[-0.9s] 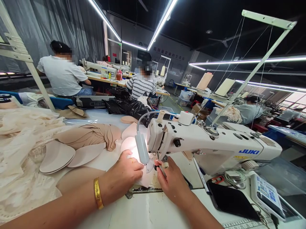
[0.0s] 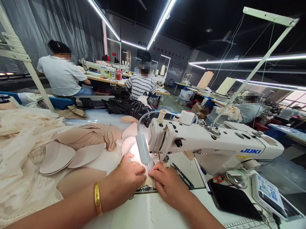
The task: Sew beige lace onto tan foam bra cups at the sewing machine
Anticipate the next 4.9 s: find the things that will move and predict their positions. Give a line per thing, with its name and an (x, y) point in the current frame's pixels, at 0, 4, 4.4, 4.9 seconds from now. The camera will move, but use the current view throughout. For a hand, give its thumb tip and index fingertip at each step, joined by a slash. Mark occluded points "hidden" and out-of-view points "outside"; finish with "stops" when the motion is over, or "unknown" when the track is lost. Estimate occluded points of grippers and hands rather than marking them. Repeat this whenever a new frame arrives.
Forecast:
black thread snips: (183, 176) (179, 177) outside (174, 199)
beige lace piece: hidden hidden outside (126, 207)
right hand: (159, 178)/(149, 179) (180, 177)/(176, 174) outside (173, 193)/(171, 190)

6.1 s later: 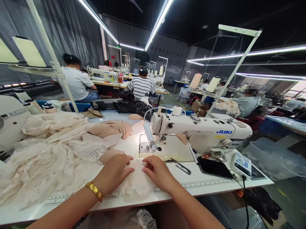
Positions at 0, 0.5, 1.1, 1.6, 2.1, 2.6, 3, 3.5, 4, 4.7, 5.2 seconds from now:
tan foam bra cup: hidden hidden hidden (132, 169) (139, 149) (145, 150) (149, 155) (149, 154) (148, 149) (145, 142) (143, 139)
beige lace piece: (136, 179) (136, 180) (133, 170) (143, 175) (141, 156) (141, 151) (142, 154) (143, 153) (147, 157) (147, 156) (146, 151)
left hand: (132, 166)/(133, 162) (130, 158)/(129, 164) (116, 138)/(114, 138) (137, 162)/(134, 160) (130, 150)/(131, 152) (139, 156)/(140, 162) (142, 156)/(144, 161) (146, 154)/(148, 160) (147, 153)/(146, 157) (147, 149)/(147, 151) (145, 147)/(148, 149)
right hand: (145, 169)/(143, 163) (140, 166)/(146, 167) (143, 158)/(145, 158) (145, 154)/(144, 158) (151, 155)/(146, 152) (152, 155)/(147, 158) (157, 157)/(150, 159) (158, 156)/(151, 158) (157, 155)/(150, 154) (158, 154)/(151, 153) (159, 154)/(151, 151)

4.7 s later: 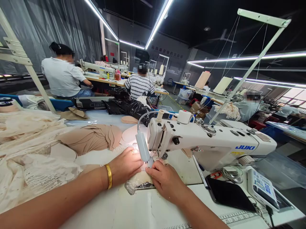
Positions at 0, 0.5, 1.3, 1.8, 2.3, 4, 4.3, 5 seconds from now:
tan foam bra cup: (139, 156) (136, 151) (118, 212) outside outside (133, 224) outside (145, 181)
beige lace piece: (141, 176) (139, 168) (103, 201) (104, 219) (106, 208) (113, 206) outside (149, 207)
left hand: (140, 166)/(141, 169) (138, 162)/(143, 164) outside/(133, 222) outside/(132, 228) (114, 204)/(122, 197) (130, 203)/(136, 202) outside (135, 192)/(136, 199)
right hand: (155, 174)/(146, 172) (156, 173)/(146, 169) (129, 208)/(133, 186) (144, 224)/(140, 180) outside/(148, 186) unknown

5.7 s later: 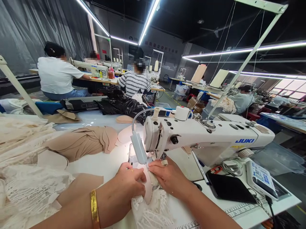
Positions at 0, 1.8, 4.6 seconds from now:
black thread snips: (197, 186) (166, 170) hidden
tan foam bra cup: (146, 183) (135, 157) (135, 162)
beige lace piece: (152, 211) (143, 182) (132, 150)
right hand: (156, 170)/(148, 174) (161, 166)/(153, 166) (157, 163)/(154, 165)

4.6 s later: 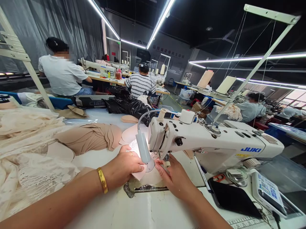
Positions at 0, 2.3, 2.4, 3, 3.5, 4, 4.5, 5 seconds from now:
tan foam bra cup: (137, 160) (137, 149) stops
beige lace piece: hidden hidden hidden (34, 198) (24, 198) outside outside outside
left hand: (132, 170)/(139, 174) (140, 165)/(139, 169) (141, 162)/(140, 167) (51, 199)/(70, 176) (48, 158)/(71, 152) (99, 212)/(101, 194) (105, 207)/(102, 213) (114, 195)/(103, 195)
right hand: (159, 164)/(155, 166) (152, 172)/(148, 168) (152, 171)/(148, 166) (153, 178)/(149, 176) (135, 209)/(130, 211) (144, 190)/(141, 188) (131, 192)/(126, 199) (135, 188)/(132, 191)

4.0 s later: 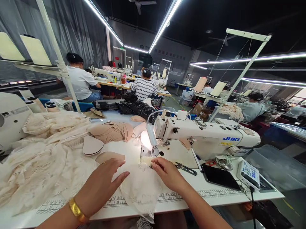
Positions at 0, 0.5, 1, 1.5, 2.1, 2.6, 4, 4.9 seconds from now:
beige lace piece: (141, 188) (139, 185) (135, 182) (135, 183) (134, 180) (132, 182) (142, 158) (144, 158)
tan foam bra cup: (93, 145) (93, 145) (93, 145) (91, 145) (95, 143) (82, 168) (137, 147) (149, 152)
left hand: (126, 172)/(125, 165) (129, 170)/(127, 174) (135, 163)/(127, 164) (100, 150)/(102, 148) (94, 145)/(95, 146) (86, 149)/(80, 145) (125, 150)/(125, 155) (141, 159)/(144, 165)
right hand: (153, 164)/(150, 164) (144, 163)/(141, 168) (148, 159)/(145, 162) (147, 158)/(147, 166) (146, 154)/(144, 159) (145, 157)/(141, 165) (154, 157)/(147, 157) (158, 161)/(151, 164)

